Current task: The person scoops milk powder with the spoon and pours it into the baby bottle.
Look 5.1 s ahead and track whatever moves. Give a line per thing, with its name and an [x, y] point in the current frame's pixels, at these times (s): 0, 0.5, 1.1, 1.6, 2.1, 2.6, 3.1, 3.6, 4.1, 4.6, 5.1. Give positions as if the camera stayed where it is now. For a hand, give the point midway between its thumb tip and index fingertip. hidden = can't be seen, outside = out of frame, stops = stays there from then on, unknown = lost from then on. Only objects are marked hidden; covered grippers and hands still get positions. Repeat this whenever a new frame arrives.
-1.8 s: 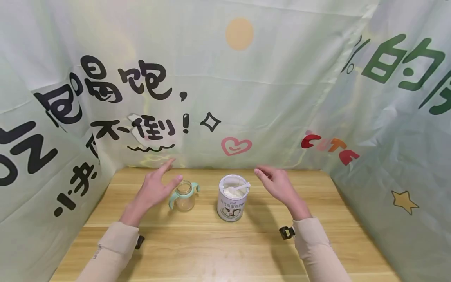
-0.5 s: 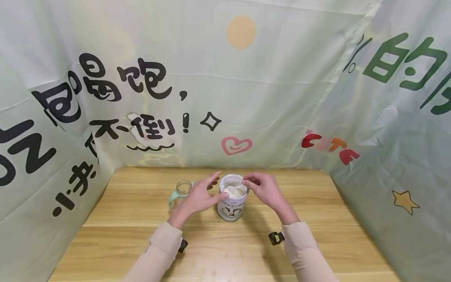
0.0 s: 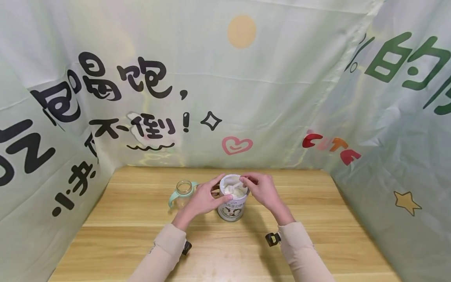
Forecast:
small white plastic measuring spoon: [237, 186] [237, 185] [234, 187] [234, 187] [236, 185] [239, 183] [241, 180] [239, 174] [229, 169] [217, 169] [205, 174]
left hand: [233, 186] [233, 186] [233, 186] [233, 186] [234, 186] [233, 186] [233, 186] [227, 180] [204, 176] [193, 180] [189, 185]
right hand: [244, 180] [244, 180] [242, 183] [242, 184] [246, 180] [253, 176] [258, 174] [257, 168] [246, 163] [233, 165] [220, 168]

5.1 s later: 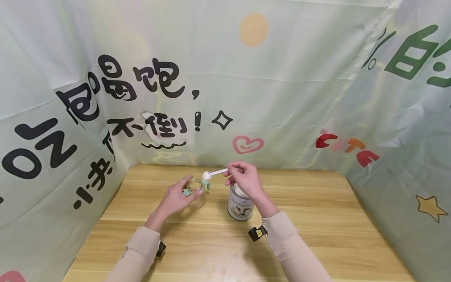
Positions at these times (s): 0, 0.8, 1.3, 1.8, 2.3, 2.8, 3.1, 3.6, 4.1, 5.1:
small white plastic measuring spoon: [216, 172] [204, 177] [203, 177] [202, 178] [201, 180] [201, 180] [201, 180] [201, 181] [201, 182] [204, 179]
right hand: [230, 167] [215, 173] [213, 175] [213, 177] [213, 180] [214, 181] [214, 181] [215, 182] [215, 183] [216, 177]

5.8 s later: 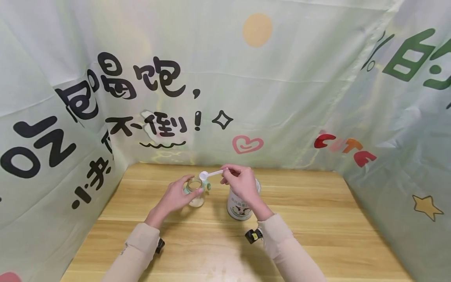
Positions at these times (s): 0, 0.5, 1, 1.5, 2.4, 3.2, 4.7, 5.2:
small white plastic measuring spoon: [213, 174] [225, 168] [238, 167] [249, 170] [255, 179] [251, 184] [246, 187] [246, 187]
left hand: [201, 182] [210, 178] [222, 176] [235, 179] [246, 185] stops
right hand: [226, 170] [240, 166] [254, 165] [266, 167] [269, 177] [261, 182] [256, 188] [254, 187]

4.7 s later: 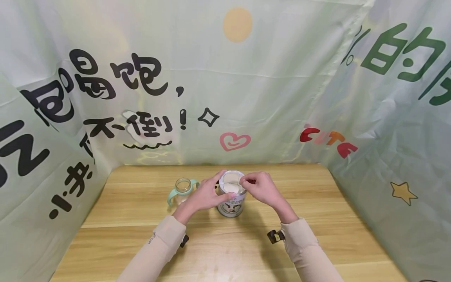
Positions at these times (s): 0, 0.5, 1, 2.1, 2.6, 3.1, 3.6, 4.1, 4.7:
small white plastic measuring spoon: [235, 184] [234, 184] [234, 184] [240, 181] [241, 180] [242, 178] [243, 177] [242, 178] [241, 175]
right hand: [244, 185] [242, 184] [241, 184] [249, 175] [253, 173] [257, 171] [259, 171] [259, 172] [257, 169]

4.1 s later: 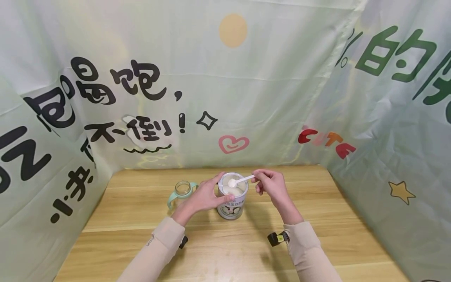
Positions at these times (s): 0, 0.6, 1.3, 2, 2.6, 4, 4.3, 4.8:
small white plastic measuring spoon: [241, 180] [239, 177] [226, 174] [211, 175] [200, 176] [192, 178] stops
right hand: [257, 174] [256, 170] [243, 168] [226, 168] [214, 169] [204, 172] [202, 173] [199, 177]

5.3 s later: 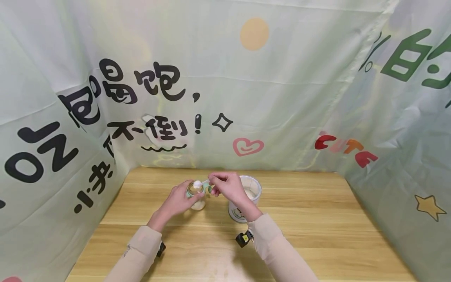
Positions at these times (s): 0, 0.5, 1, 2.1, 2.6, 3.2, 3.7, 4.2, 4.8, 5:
small white plastic measuring spoon: [203, 182] [202, 182] [202, 182] [203, 182] [205, 186] [204, 183] [208, 180] [218, 176] [234, 172] [239, 172]
left hand: [203, 189] [203, 189] [203, 189] [203, 190] [204, 190] [203, 189] [203, 189] [203, 187] [213, 181] [217, 180]
right hand: [211, 179] [212, 181] [213, 181] [216, 182] [217, 185] [217, 180] [221, 176] [232, 171] [250, 167] [256, 167]

